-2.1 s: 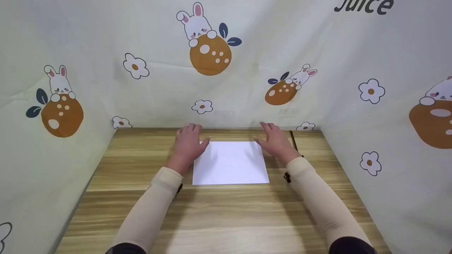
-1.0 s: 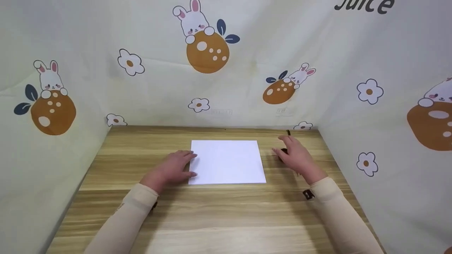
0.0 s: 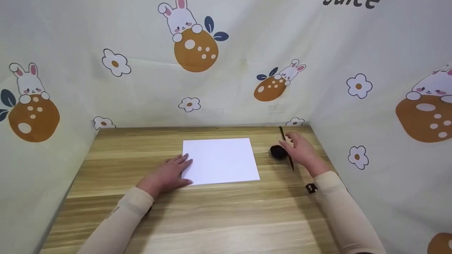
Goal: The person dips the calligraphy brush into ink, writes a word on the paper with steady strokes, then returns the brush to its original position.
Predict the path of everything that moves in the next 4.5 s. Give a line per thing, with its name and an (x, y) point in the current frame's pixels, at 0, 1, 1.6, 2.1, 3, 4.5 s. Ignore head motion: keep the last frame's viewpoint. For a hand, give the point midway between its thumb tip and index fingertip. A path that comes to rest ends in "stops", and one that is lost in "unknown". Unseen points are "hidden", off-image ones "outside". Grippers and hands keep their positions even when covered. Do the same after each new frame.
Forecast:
black calligraphy brush: (287, 148) (288, 146) (289, 145) (289, 142) (292, 131) (297, 119)
right hand: (280, 140) (284, 146) (286, 148) (287, 148) (288, 138) (287, 131)

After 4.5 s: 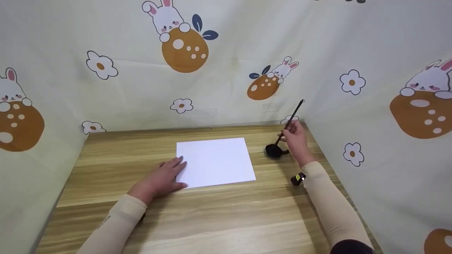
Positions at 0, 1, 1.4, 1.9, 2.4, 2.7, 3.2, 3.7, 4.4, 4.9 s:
black calligraphy brush: (290, 123) (288, 123) (287, 123) (286, 123) (283, 124) (284, 123) (288, 119) (283, 116) (254, 116) (227, 120)
right hand: (281, 130) (281, 131) (281, 130) (281, 129) (278, 128) (279, 127) (284, 124) (275, 121) (247, 122) (221, 124)

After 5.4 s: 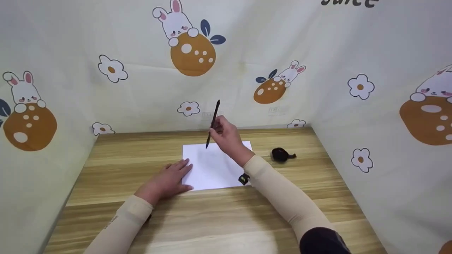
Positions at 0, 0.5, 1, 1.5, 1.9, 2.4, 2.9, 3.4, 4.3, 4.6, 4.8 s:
black calligraphy brush: (213, 124) (203, 126) (199, 128) (198, 133) (197, 137) (197, 139) (197, 142) (198, 146) (198, 150) stops
right hand: (207, 129) (198, 131) (195, 133) (194, 139) (192, 142) (192, 145) (194, 148) (194, 151) (194, 155) stops

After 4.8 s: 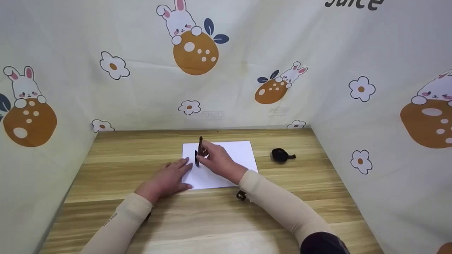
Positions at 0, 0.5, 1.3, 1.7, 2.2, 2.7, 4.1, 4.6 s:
black calligraphy brush: (200, 151) (200, 154) (198, 156) (199, 151) (205, 142) (206, 139) (206, 144) (206, 146)
right hand: (195, 157) (195, 161) (194, 163) (194, 160) (199, 149) (200, 144) (201, 150) (201, 153)

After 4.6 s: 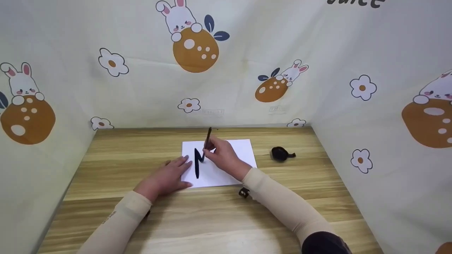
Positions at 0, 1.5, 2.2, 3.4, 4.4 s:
black calligraphy brush: (206, 144) (207, 151) (206, 150) (206, 140) (205, 129)
right hand: (200, 151) (202, 159) (202, 159) (201, 147) (201, 135)

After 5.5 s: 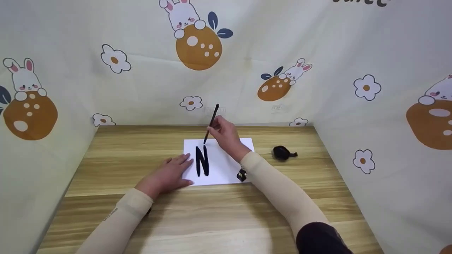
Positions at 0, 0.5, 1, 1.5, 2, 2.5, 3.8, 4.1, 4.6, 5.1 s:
black calligraphy brush: (211, 123) (217, 126) (216, 129) (216, 130) (215, 131) (215, 132) (214, 137) (214, 139) (214, 142) (213, 147)
right hand: (206, 129) (212, 132) (211, 134) (211, 136) (210, 137) (209, 138) (209, 144) (210, 146) (209, 150) (209, 154)

